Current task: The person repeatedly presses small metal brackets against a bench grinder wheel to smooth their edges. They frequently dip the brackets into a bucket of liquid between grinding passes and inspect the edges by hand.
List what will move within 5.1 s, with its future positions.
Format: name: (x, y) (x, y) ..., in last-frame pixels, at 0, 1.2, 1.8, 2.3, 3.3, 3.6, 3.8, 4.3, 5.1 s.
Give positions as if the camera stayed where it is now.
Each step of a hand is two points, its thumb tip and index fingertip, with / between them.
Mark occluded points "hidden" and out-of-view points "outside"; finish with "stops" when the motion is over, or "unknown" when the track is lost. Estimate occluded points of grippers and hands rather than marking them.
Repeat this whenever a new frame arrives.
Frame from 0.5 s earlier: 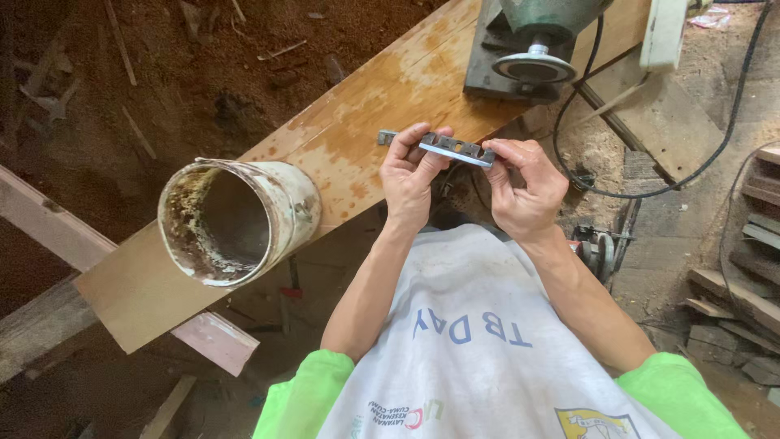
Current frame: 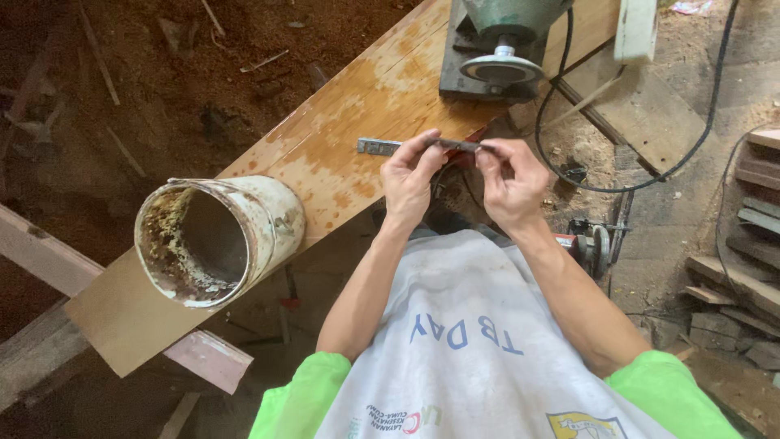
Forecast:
small slotted metal bracket: (457, 145) (503, 93) (510, 94) (511, 91) (510, 95) (511, 93) (510, 94) (504, 93) (499, 94)
left hand: (437, 148)/(438, 130) (480, 96)/(479, 83) (484, 97)/(484, 83) (485, 96)/(483, 83) (485, 97)/(483, 85) (486, 98)/(484, 85) (486, 97)/(483, 85) (482, 97)/(481, 85) (476, 97)/(478, 85)
right hand: (482, 150)/(487, 144) (527, 103)/(526, 91) (531, 104)/(528, 94) (533, 98)/(530, 93) (531, 104)/(527, 97) (531, 103)/(528, 98) (531, 103)/(530, 98) (527, 102)/(529, 101) (518, 103)/(524, 102)

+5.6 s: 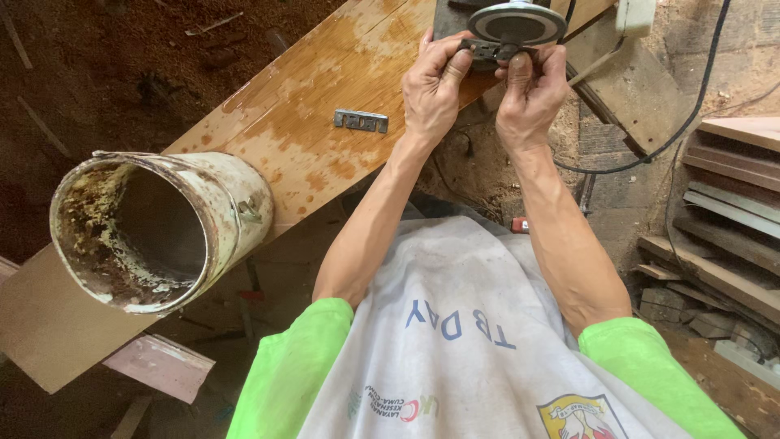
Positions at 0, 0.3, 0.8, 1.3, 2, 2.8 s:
small slotted metal bracket: (494, 51) (491, 50) (470, 76) (448, 108) (452, 110) (482, 128)
left hand: (469, 55)/(472, 46) (466, 53)/(470, 44) (447, 82)/(449, 64) (428, 111)/(434, 94) (433, 109)/(436, 88) (454, 123)/(451, 94)
right hand: (516, 56)/(519, 54) (514, 55)/(518, 53) (496, 84)/(503, 80) (448, 136)/(465, 119) (460, 140)/(472, 124) (514, 140)/(531, 132)

